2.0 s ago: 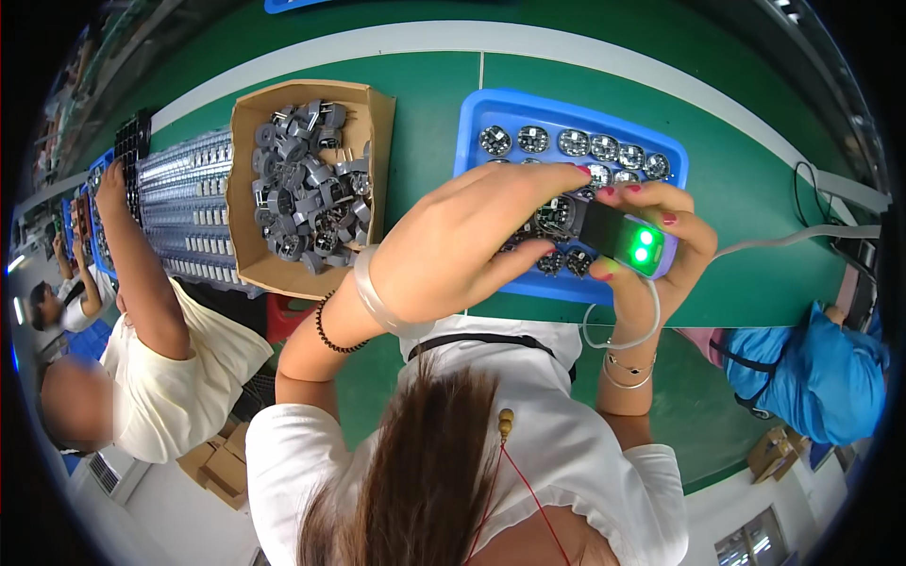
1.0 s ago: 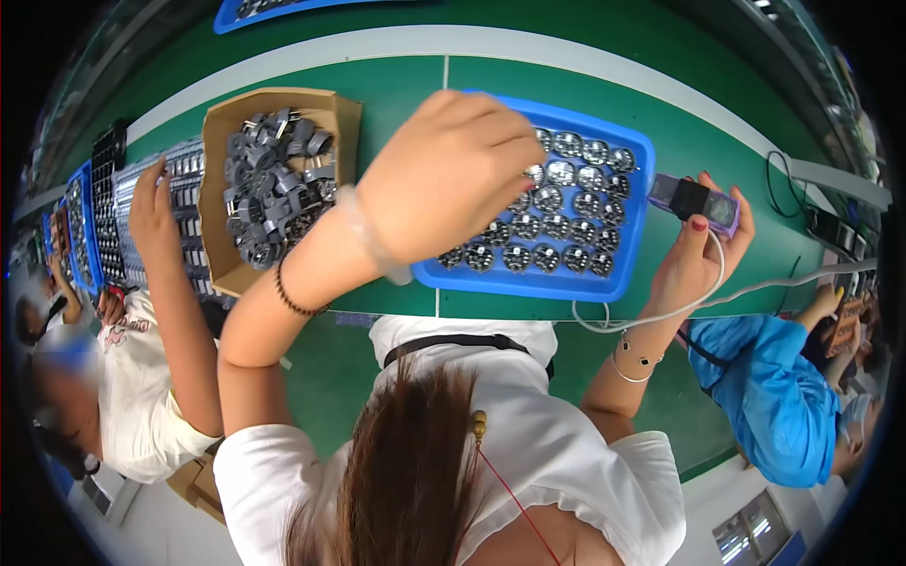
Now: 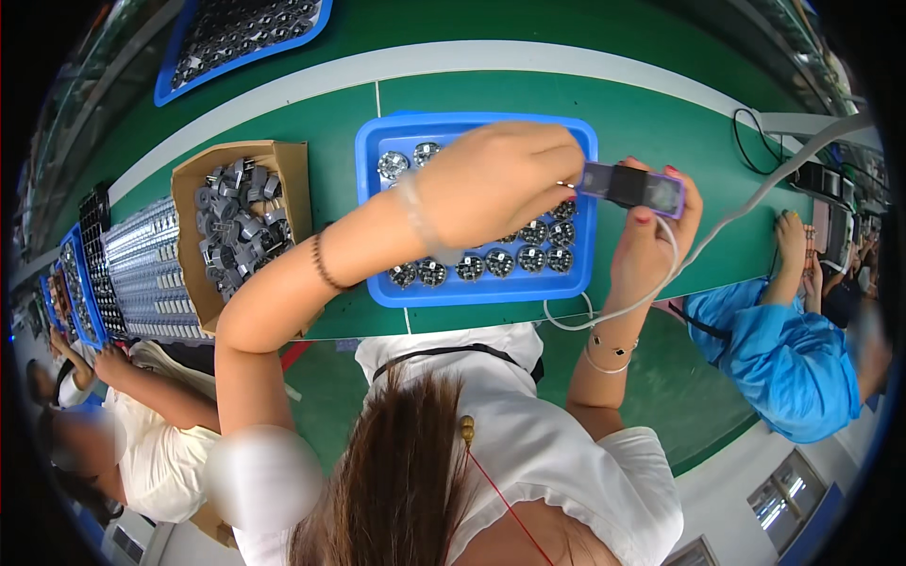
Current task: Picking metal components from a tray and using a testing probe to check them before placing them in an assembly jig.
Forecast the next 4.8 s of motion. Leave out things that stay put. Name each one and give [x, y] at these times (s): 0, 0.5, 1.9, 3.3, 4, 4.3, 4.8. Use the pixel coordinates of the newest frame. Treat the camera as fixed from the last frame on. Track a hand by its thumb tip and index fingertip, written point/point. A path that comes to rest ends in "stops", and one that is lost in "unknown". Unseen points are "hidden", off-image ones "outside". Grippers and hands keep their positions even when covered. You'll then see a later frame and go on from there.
purple and black testing probe: [631, 187] [641, 192] [621, 211] [615, 239] [622, 260] [652, 266] [642, 253]
round metal component: [561, 232] [561, 232] [561, 232] [561, 232] [561, 232] [569, 234] [584, 237]
left hand: [552, 197]/[558, 175] [439, 169]/[429, 140] [563, 206]/[567, 193] [561, 241]/[564, 230] [271, 221]/[257, 208] [546, 262]/[548, 248] [568, 256]/[573, 247]
right hand: [627, 203]/[666, 167] [626, 207]/[664, 169] [585, 234]/[638, 190] [584, 259]/[625, 217] [595, 252]/[610, 224] [613, 253]/[639, 235] [601, 245]/[628, 235]

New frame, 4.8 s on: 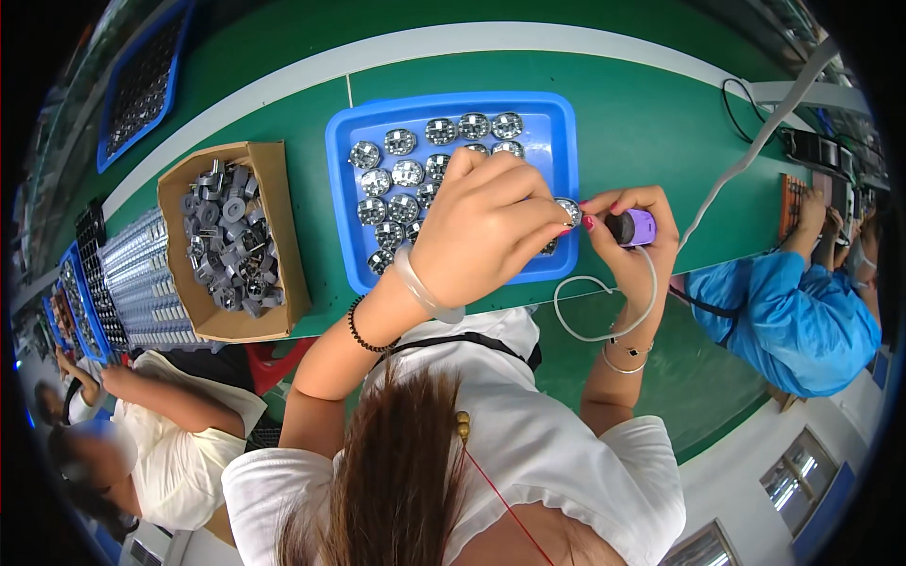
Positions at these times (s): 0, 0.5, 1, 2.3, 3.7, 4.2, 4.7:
purple and black testing probe: [631, 226] [650, 230] [626, 234] [610, 246] [556, 107] [567, 110] [599, 128]
round metal component: [546, 245] hidden hidden [553, 228] hidden hidden hidden
left hand: [551, 233]/[555, 222] [551, 233]/[560, 222] [559, 248]/[570, 226] [542, 255]/[553, 237] [313, 186]/[309, 150] [507, 128]/[512, 124] [524, 124]/[523, 116]
right hand: [587, 221]/[615, 208] [625, 212]/[653, 202] [621, 263]/[646, 213] [571, 287]/[619, 232] [549, 131]/[551, 78] [555, 134]/[566, 88] [594, 141]/[625, 95]

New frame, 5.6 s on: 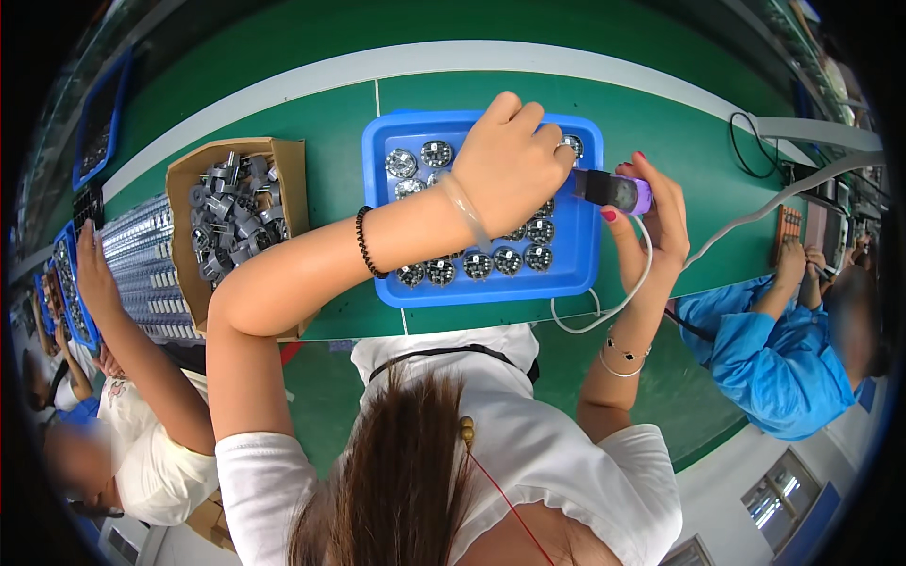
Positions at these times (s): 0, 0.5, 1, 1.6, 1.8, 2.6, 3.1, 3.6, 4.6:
purple and black testing probe: [613, 191] [601, 194] [598, 192] [583, 219] [586, 220] [585, 248] [571, 287] [598, 286] [566, 165]
round metal component: hidden hidden hidden [542, 212] [548, 213] [563, 208] stops
round metal component: [539, 231] [539, 231] [539, 231] [539, 231] [539, 231] [548, 240] [555, 242] [562, 243] [562, 243]
round metal component: [538, 258] [538, 258] [538, 258] [538, 258] [538, 258] [538, 258] [534, 271] [542, 270] [559, 269]
left hand: [547, 169]/[540, 164] [542, 199]/[535, 181] [540, 195]/[537, 190] [540, 197]/[553, 184] [534, 223]/[539, 211] [526, 250]/[533, 240] [537, 247]/[549, 234] [520, 289]/[520, 282] [508, 179]/[507, 167]
right hand: [599, 205]/[632, 155] [585, 212]/[616, 163] [581, 213]/[612, 173] [567, 237]/[593, 196] [573, 238]/[601, 198] [569, 265]/[597, 228] [551, 305]/[580, 268] [590, 306]/[621, 269] [553, 186]/[572, 142]

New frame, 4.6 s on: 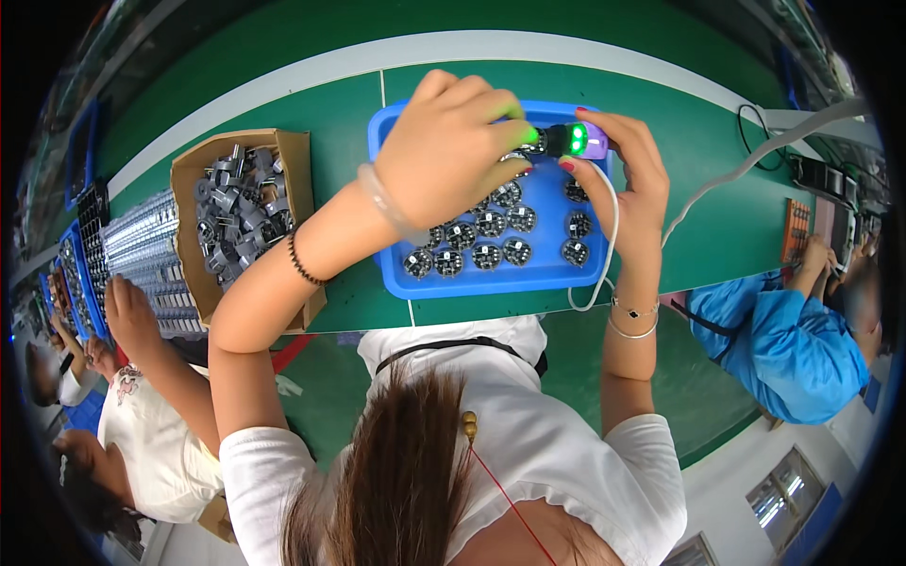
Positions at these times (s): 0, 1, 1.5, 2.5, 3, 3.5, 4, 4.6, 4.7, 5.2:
purple and black testing probe: [575, 140] [614, 193] [659, 192] [599, 173] [566, 229] [628, 220] [564, 265] [613, 258] [607, 260] [589, 245]
round metal component: [521, 218] [521, 218] [521, 218] [521, 218] [524, 215] [536, 201] [548, 187] stops
round metal component: [517, 252] [517, 252] [517, 252] [517, 252] [517, 252] [517, 252] [530, 249] [552, 218] stops
left hand: [517, 156]/[516, 143] [520, 179]/[519, 170] [544, 197]/[538, 189] [513, 171]/[510, 171] [519, 183]/[525, 165] [520, 215]/[524, 209] [518, 235]/[522, 215] [522, 237]/[535, 211] [514, 222]/[526, 192] [510, 197]/[512, 189]
right hand: [564, 162]/[579, 116] [584, 184]/[595, 173] [624, 170]/[639, 173] [577, 192]/[615, 150] [552, 250]/[571, 207] [605, 240]/[647, 203] [549, 283]/[578, 247] [604, 283]/[653, 240] [596, 281]/[643, 241] [573, 268]/[614, 226]

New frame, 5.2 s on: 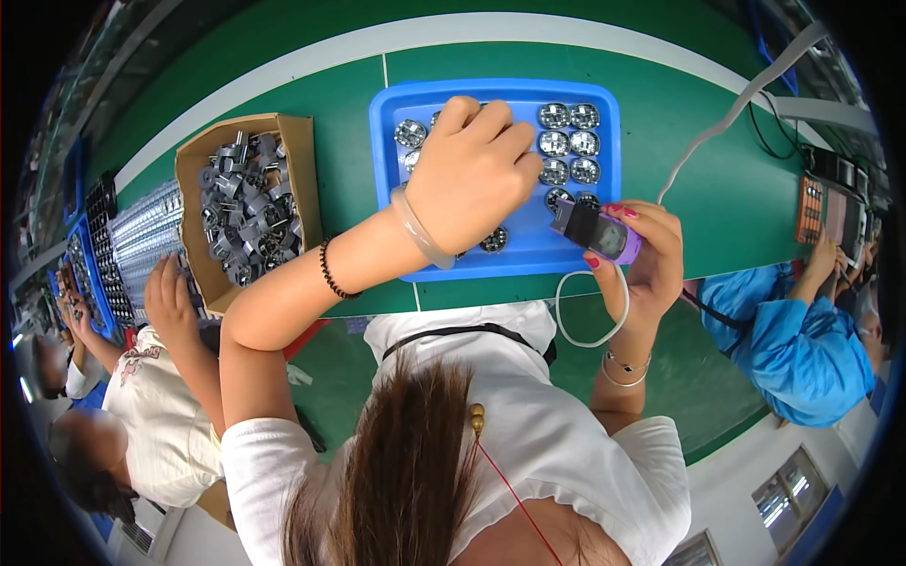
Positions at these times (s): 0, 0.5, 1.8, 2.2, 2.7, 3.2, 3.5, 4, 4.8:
purple and black testing probe: [596, 232] [601, 228] [596, 261] [538, 248] [593, 228] [563, 217] [605, 179] [563, 167] [531, 152]
round metal component: hidden [561, 204] [553, 234] stops
round metal component: [494, 238] hidden hidden [498, 238] [529, 240] stops
round metal component: [493, 203] [493, 203] [493, 203] [493, 203] [493, 203] [515, 208] [523, 210] [532, 212] [532, 212]
round metal component: hidden hidden [484, 151] [484, 151] [484, 151] [484, 151] [484, 151] [511, 156] [521, 174]
left hand: [515, 181]/[517, 173] [531, 223]/[545, 207] [494, 239]/[493, 213] [459, 248]/[461, 227] [510, 267]/[524, 249] [499, 233]/[506, 220] [506, 233]/[515, 223] [492, 192]/[496, 165] [510, 211]/[514, 195]
right hand: [580, 255]/[622, 213] [579, 251]/[625, 211] [577, 282]/[628, 240] [529, 274]/[533, 231] [585, 248]/[617, 204] [554, 238]/[566, 193] [600, 200]/[638, 153] [555, 191]/[576, 142] [545, 173]/[529, 123]

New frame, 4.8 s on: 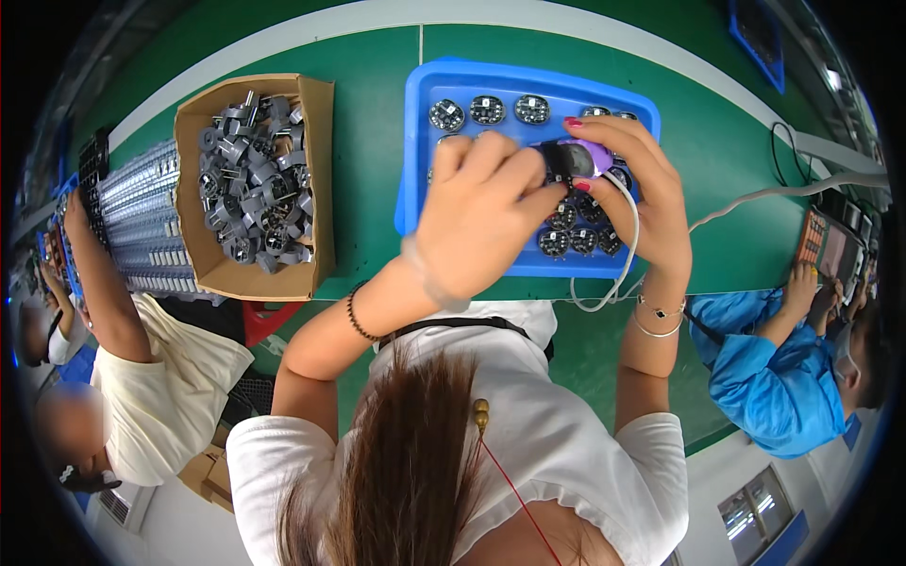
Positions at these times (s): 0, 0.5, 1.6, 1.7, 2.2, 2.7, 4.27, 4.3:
purple and black testing probe: [573, 158] [631, 156] [636, 133] [600, 131] [575, 125] [555, 173] [574, 213] [586, 212]
round metal component: [531, 109] [531, 109] [567, 117] stops
round metal component: [487, 109] hidden hidden hidden [520, 117] [537, 108] stops
round metal component: hidden hidden [497, 212] [497, 212] [497, 212] [497, 212] [516, 206] [526, 205]
left hand: [537, 211]/[545, 196] [538, 186]/[549, 176] [533, 125]/[547, 112] [503, 114]/[520, 92] [503, 132]/[508, 119] [516, 122]/[527, 100] [522, 171]/[529, 150] [522, 181]/[529, 160]
right hand: [582, 181]/[578, 130] [619, 181]/[651, 130] [636, 157]/[676, 110] [596, 155]/[629, 104] [573, 147]/[597, 98] [543, 193]/[573, 148] [561, 240]/[576, 191] [565, 236]/[584, 187]

